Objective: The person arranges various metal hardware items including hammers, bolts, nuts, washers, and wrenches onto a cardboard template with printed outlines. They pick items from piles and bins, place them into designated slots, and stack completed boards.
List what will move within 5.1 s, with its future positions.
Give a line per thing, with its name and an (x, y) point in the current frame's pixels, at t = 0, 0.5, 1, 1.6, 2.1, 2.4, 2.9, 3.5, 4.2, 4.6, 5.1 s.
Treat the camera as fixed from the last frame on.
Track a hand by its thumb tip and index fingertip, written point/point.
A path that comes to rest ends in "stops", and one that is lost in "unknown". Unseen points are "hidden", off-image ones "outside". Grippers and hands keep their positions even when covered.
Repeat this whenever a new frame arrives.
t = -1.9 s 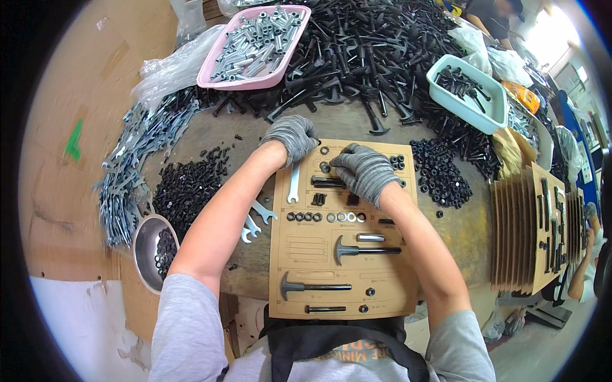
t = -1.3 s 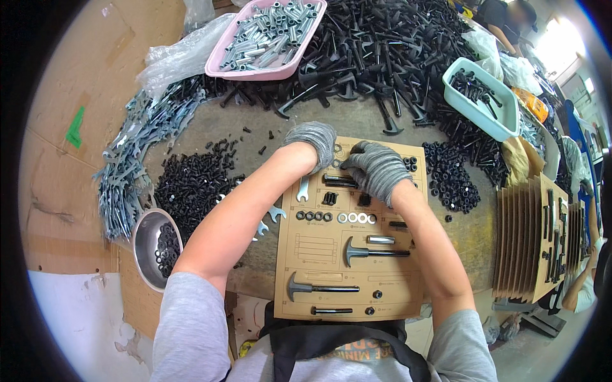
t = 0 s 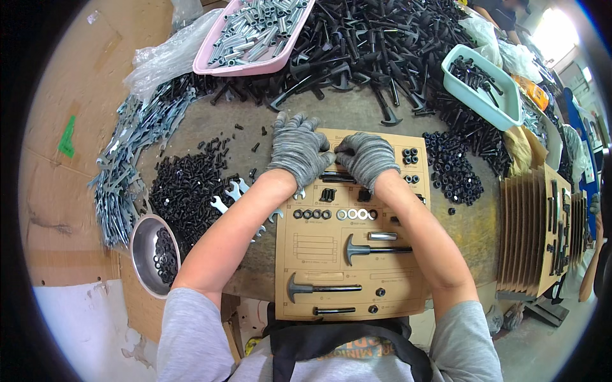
left hand: (329, 155)/(323, 146) (323, 157)/(322, 145) (329, 154)/(324, 146) (345, 226)/(349, 211) (342, 219)/(346, 202) (259, 257)/(259, 256) (267, 303)/(269, 302) (235, 270)/(227, 261) (227, 276)/(214, 269) (233, 277)/(227, 268) (237, 272)/(230, 266)
right hand: (340, 153)/(343, 151) (339, 152)/(342, 150) (340, 149)/(344, 146) (378, 225)/(378, 212) (400, 221)/(400, 206) (447, 276)/(444, 274) (446, 274)/(450, 269) (535, 106)/(534, 109) (518, 114)/(519, 119) (517, 117)/(517, 121) (526, 75)/(527, 71)

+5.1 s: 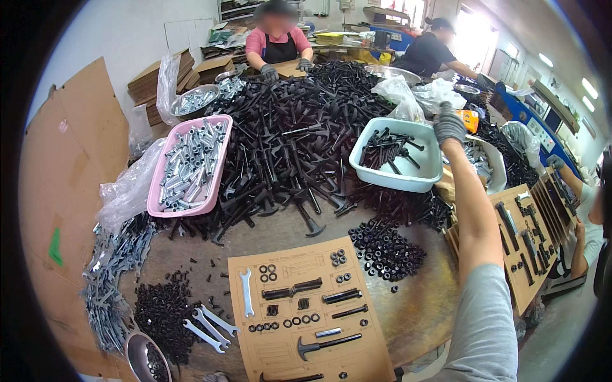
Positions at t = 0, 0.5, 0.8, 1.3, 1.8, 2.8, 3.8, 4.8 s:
cardboard template with hardware: (306, 313) (306, 313) (306, 313) (306, 313) (306, 313) (306, 313) (312, 320) (314, 323)
silver metal sleeve: hidden hidden hidden (375, 351) (362, 353) (290, 367) stops
left hand: (222, 375)/(215, 371) (222, 375)/(219, 375) (221, 370)/(220, 372) (218, 368)/(217, 367) (220, 368)/(218, 368) outside outside outside/(277, 380)
right hand: (441, 116)/(442, 110) (393, 147)/(406, 147) (380, 242)/(384, 232) (365, 357)/(368, 348) (353, 360)/(351, 346) (358, 330)/(351, 322) (367, 267)/(367, 263) (378, 267)/(374, 261)

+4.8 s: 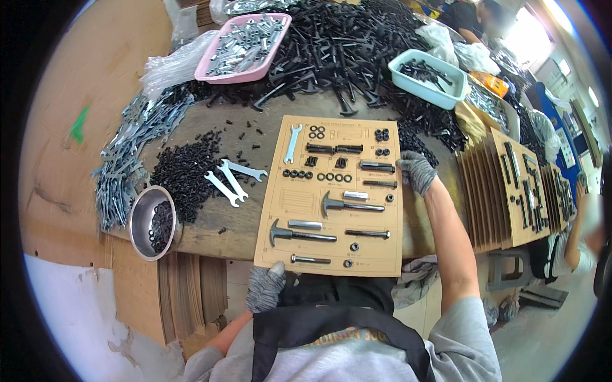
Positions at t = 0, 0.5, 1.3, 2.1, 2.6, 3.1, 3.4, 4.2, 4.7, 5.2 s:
cardboard template with hardware: (333, 193) (364, 176) (492, 147) (519, 180) (517, 191) (528, 186) (524, 183) stops
printed cardboard template sheet: hidden hidden hidden hidden hidden (131, 292) (131, 292) (132, 283) stops
left hand: (282, 263)/(281, 253) (275, 238)/(275, 221) (436, 123)/(433, 117) (497, 131)/(494, 131) (495, 134)/(493, 136) (484, 150)/(485, 146) (190, 247)/(190, 240) (152, 298)/(142, 292) (168, 299)/(147, 283) (167, 287)/(162, 272)
right hand: (397, 163)/(395, 158) (432, 156)/(428, 151) (538, 174)/(535, 168) (549, 224)/(549, 222) (544, 231)/(545, 230) (545, 221)/(545, 219) (522, 218)/(530, 209) (369, 223)/(371, 208) (339, 220)/(342, 210) (322, 215)/(328, 209)

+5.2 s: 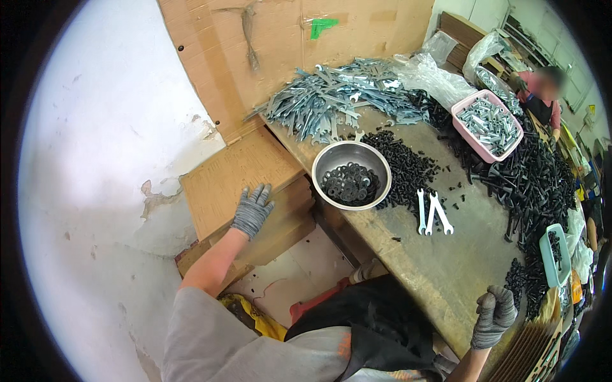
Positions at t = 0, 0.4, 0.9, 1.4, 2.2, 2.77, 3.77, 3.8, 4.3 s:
printed cardboard template sheet: (239, 177) (235, 181) (240, 253) (537, 205) (491, 270) (457, 281) (451, 281) stops
silver wrench: (442, 214) (442, 214) (442, 214) (439, 210) (434, 204) (432, 187) stops
left hand: (262, 211)/(271, 197) (253, 207)/(264, 197) (148, 232)/(169, 176) (489, 103)/(489, 65) (457, 243)/(464, 232) (460, 275)/(473, 258) (457, 283)/(471, 266) (458, 283)/(471, 266) (458, 270)/(474, 253)
right hand: (488, 294)/(488, 293) (481, 293)/(481, 291) (477, 288)/(475, 285) (511, 256)/(504, 240) (487, 337)/(478, 326) (462, 337)/(463, 333) (530, 287)/(530, 286) (531, 286)/(532, 285) (528, 272)/(535, 274)

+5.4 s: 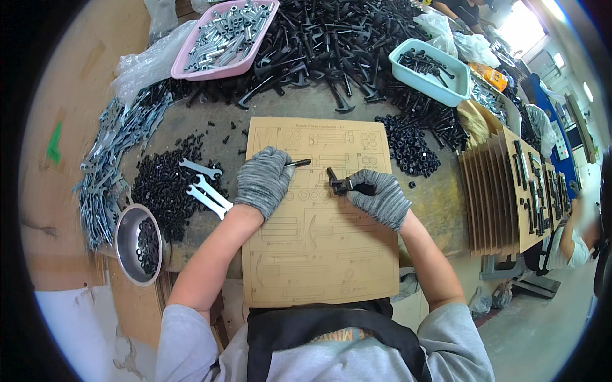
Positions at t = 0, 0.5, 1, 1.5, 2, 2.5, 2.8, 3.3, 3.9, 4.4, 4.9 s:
black hex bolt: (298, 163) (298, 164) (295, 157) (306, 164) (300, 142) (299, 150) (298, 154) (298, 154) (303, 156) stops
black hex bolt: (334, 180) (346, 168) (305, 166) (309, 181) (305, 165) (305, 165) (305, 165) (305, 163) (305, 160) stops
black hex bolt: (344, 186) (360, 179) (330, 188) (332, 187) (322, 193) (369, 187) (366, 182) (336, 181) (331, 162) stops
black hex bolt: hidden hidden hidden (343, 171) (333, 174) (345, 177) (345, 177) (338, 176) (331, 158) stops
left hand: (291, 169)/(286, 163) (289, 167)/(284, 162) (292, 164)/(287, 154) (305, 187)/(300, 172) (308, 146)/(304, 141) (359, 123)/(359, 113) (295, 141)/(293, 134) (297, 170)/(289, 150) (303, 166)/(297, 154) stops
right hand: (353, 192)/(353, 183) (360, 181)/(356, 170) (327, 160)/(327, 149) (355, 179)/(356, 170) (333, 197)/(330, 180) (415, 147)/(421, 139) (366, 184)/(373, 162) (346, 185)/(341, 172) (334, 168)/(335, 156) stops

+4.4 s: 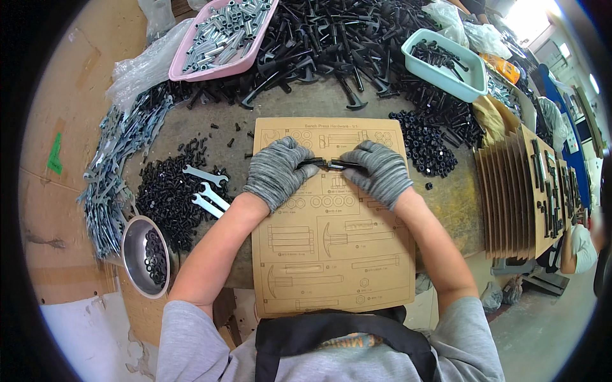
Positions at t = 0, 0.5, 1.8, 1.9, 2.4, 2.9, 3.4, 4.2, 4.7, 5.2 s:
small black screw: hidden hidden hidden hidden hidden (334, 207) (334, 207) (336, 207) (339, 187) (340, 183)
small black screw: hidden hidden hidden hidden hidden (349, 209) (358, 180) (342, 185) hidden hidden
left hand: (312, 171)/(306, 157) (316, 170)/(310, 158) (173, 178)/(170, 169) (170, 171)/(170, 164) (300, 199)/(302, 189) (316, 223)/(316, 211) (325, 194)/(338, 167) (305, 227)/(298, 214) (322, 197)/(313, 185) (336, 192)/(331, 171)
right hand: (349, 172)/(349, 159) (350, 167)/(348, 156) (388, 180)/(390, 170) (409, 184)/(410, 174) (384, 188)/(382, 180) (356, 216)/(353, 205) (360, 181)/(361, 179) (342, 204)/(343, 198) (341, 178)/(344, 175) (351, 181)/(351, 173)

